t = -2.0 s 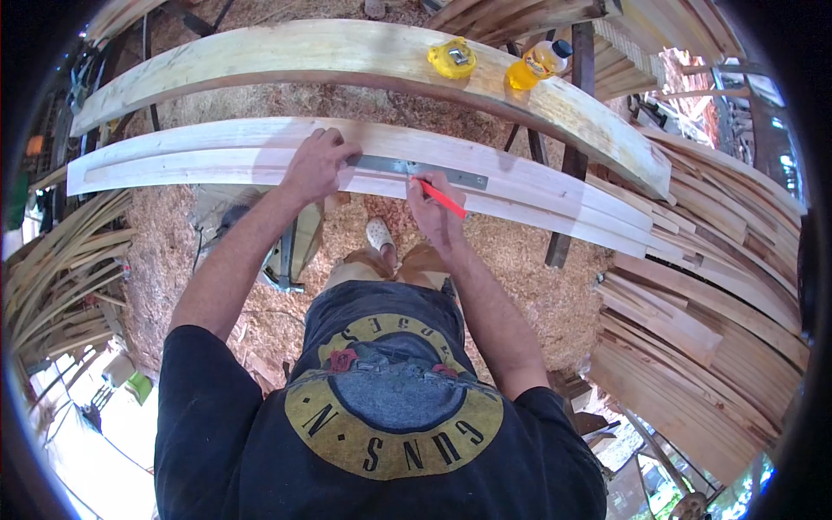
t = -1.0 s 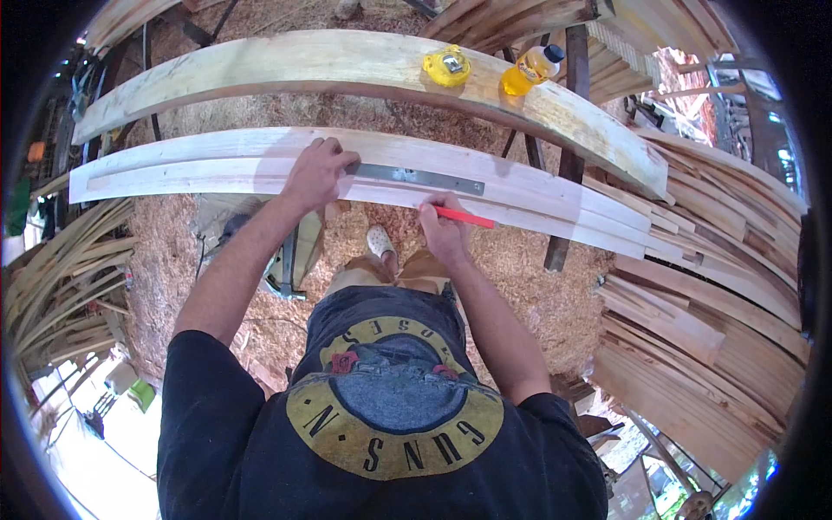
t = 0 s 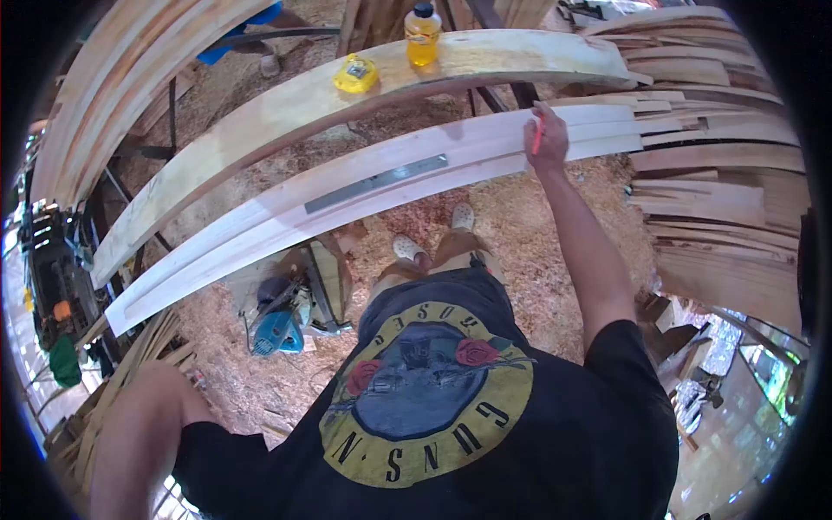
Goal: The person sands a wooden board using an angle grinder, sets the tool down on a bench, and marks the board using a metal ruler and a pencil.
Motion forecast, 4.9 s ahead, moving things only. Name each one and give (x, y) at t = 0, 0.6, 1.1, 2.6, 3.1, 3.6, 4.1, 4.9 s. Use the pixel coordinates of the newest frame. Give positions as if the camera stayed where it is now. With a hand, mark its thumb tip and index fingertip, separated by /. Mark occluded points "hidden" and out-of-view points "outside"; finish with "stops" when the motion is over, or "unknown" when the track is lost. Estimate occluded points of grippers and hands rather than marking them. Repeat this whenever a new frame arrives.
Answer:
red carpenter pencil: (537, 135) (512, 123) stops
left hand: (162, 516)/outside (246, 162)/(240, 158) (273, 179)/(267, 184) stops
right hand: (530, 119)/(535, 103) (508, 110)/(514, 96) stops

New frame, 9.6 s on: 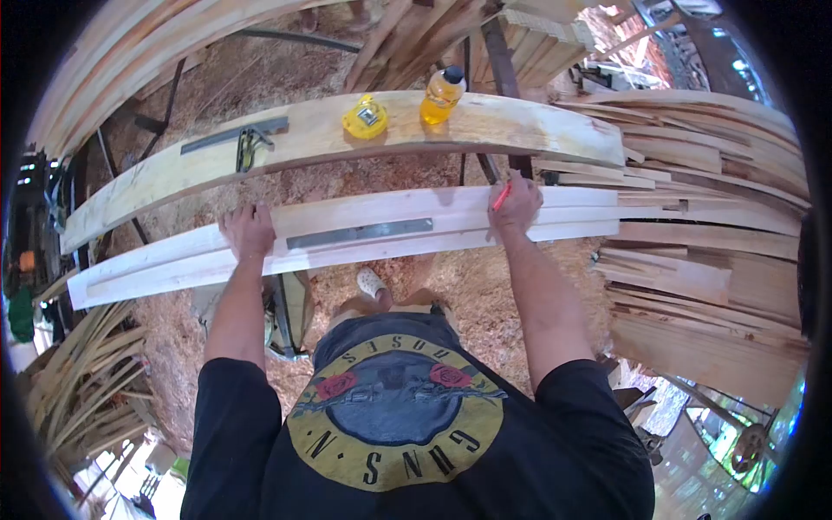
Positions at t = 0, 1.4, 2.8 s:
flat metal ruler: (360, 233) (360, 233) (359, 210)
left hand: (262, 204)/(255, 210) (287, 218)/(283, 206) (329, 222)/(326, 213)

